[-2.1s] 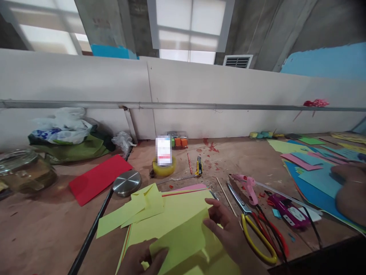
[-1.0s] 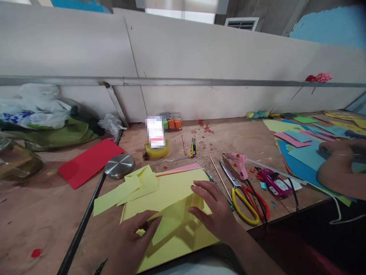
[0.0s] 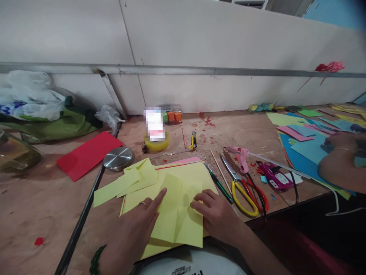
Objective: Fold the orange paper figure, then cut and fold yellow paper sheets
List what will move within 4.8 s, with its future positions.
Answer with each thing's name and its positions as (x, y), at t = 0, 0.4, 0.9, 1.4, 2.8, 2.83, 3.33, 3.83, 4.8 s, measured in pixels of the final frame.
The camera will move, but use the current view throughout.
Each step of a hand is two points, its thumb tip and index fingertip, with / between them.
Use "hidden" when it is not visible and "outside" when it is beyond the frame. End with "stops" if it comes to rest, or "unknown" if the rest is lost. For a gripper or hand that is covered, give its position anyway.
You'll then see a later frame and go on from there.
creased yellow paper square: (180, 209) (182, 207) (181, 196) (180, 195) (184, 202) (184, 202) (185, 204) (185, 197) (182, 197)
left hand: (150, 210)/(163, 191) (144, 223)/(171, 210) (161, 201)/(166, 199) (164, 213)/(178, 207) (172, 210)/(175, 217) (174, 217)/(179, 223) (158, 211)/(169, 210) (161, 208)/(161, 220) (157, 229)/(161, 212)
right hand: (202, 208)/(192, 210) (206, 215)/(195, 205) (199, 200)/(196, 183) (188, 209)/(185, 209) (207, 210)/(199, 204) (205, 212)/(197, 206) (204, 210)/(198, 216) (208, 203)/(199, 200) (214, 201)/(204, 204)

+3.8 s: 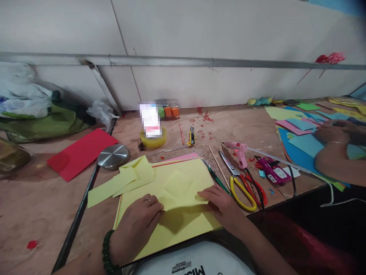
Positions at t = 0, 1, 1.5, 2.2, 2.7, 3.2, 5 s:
creased yellow paper square: (183, 195) (180, 194) (180, 191) (177, 196) (179, 204) (174, 198) hidden
left hand: (158, 207)/(159, 218) (155, 227)/(159, 210) (152, 216)/(161, 197) (145, 227)/(164, 196) (155, 219)/(161, 195) (149, 218)/(147, 191) unknown
right hand: (207, 200)/(197, 197) (213, 197)/(202, 201) (215, 198)/(204, 202) (193, 198)/(190, 180) (193, 196)/(189, 179) (190, 190)/(189, 172) unknown

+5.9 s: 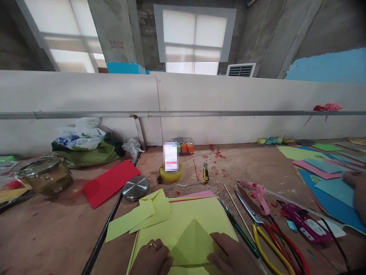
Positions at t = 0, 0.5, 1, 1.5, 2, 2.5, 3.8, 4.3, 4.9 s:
creased yellow paper square: (193, 246) (194, 244) (193, 242) (193, 241) (196, 245) (196, 253) (196, 232) stops
right hand: (213, 258)/(209, 249) (219, 250)/(212, 229) (214, 266)/(209, 263) (242, 258)/(231, 261) (212, 256)/(212, 229) (223, 263)/(212, 274) (216, 232)/(216, 221) (206, 255)/(198, 251) (228, 250)/(218, 255)

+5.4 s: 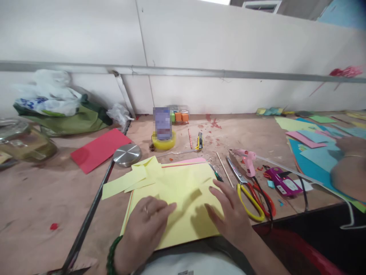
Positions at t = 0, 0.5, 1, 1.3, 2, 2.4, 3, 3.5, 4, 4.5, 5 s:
creased yellow paper square: (188, 196) (181, 192) stops
left hand: (164, 210)/(175, 209) (174, 221)/(171, 205) (169, 222)/(173, 216) (168, 219)/(174, 209) (164, 217)/(175, 209) (162, 219)/(173, 211) (163, 218)/(173, 211) (170, 218)/(175, 210) (176, 222)/(181, 209) stops
right hand: (213, 202)/(207, 197) (191, 218)/(188, 217) (189, 201)/(193, 206) (189, 197)/(193, 204) (189, 194)/(194, 204) (188, 193)/(194, 203) (189, 194)/(193, 203) (189, 195)/(194, 203) (190, 196)/(192, 200) (189, 203)/(188, 189) (210, 205)/(201, 192)

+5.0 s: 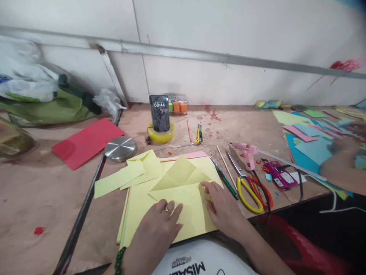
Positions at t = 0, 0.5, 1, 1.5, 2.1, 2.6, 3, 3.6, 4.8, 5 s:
creased yellow paper square: (180, 186) (181, 185) (181, 185) (180, 185) (181, 185) (179, 185) (180, 185) (181, 185) (187, 192) (185, 192)
left hand: (174, 219)/(182, 205) (173, 220)/(180, 207) (172, 220)/(177, 208) (172, 221)/(177, 209) (171, 218)/(173, 211) (170, 216)/(175, 206) (172, 220)/(173, 207) (166, 219)/(170, 210) (163, 212)/(177, 210) (164, 221)/(179, 215)
right hand: (211, 200)/(202, 187) (191, 204)/(181, 207) (193, 210)/(183, 209) (196, 206)/(189, 210) (212, 205)/(203, 209) (192, 199)/(182, 190) (193, 208)/(186, 206) (203, 207)/(198, 210) (201, 217)/(196, 225) (204, 216)/(197, 223)

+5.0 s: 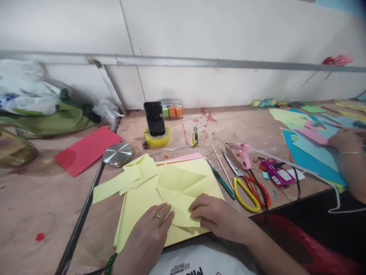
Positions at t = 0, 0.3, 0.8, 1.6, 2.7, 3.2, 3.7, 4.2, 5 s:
left hand: (159, 224)/(175, 217) (159, 228)/(174, 222) (158, 227)/(175, 218) (164, 224)/(177, 218) (164, 227)/(181, 218) (160, 230)/(178, 220) (159, 234)/(176, 222) (160, 232)/(175, 222) (164, 222)/(176, 219)
right hand: (199, 218)/(192, 224) (191, 203)/(191, 207) (188, 198)/(190, 201) (189, 198)/(190, 200) (196, 202)/(189, 183) (194, 199)/(190, 178) (203, 199)/(197, 176) (186, 213)/(181, 186) (206, 198)/(190, 191)

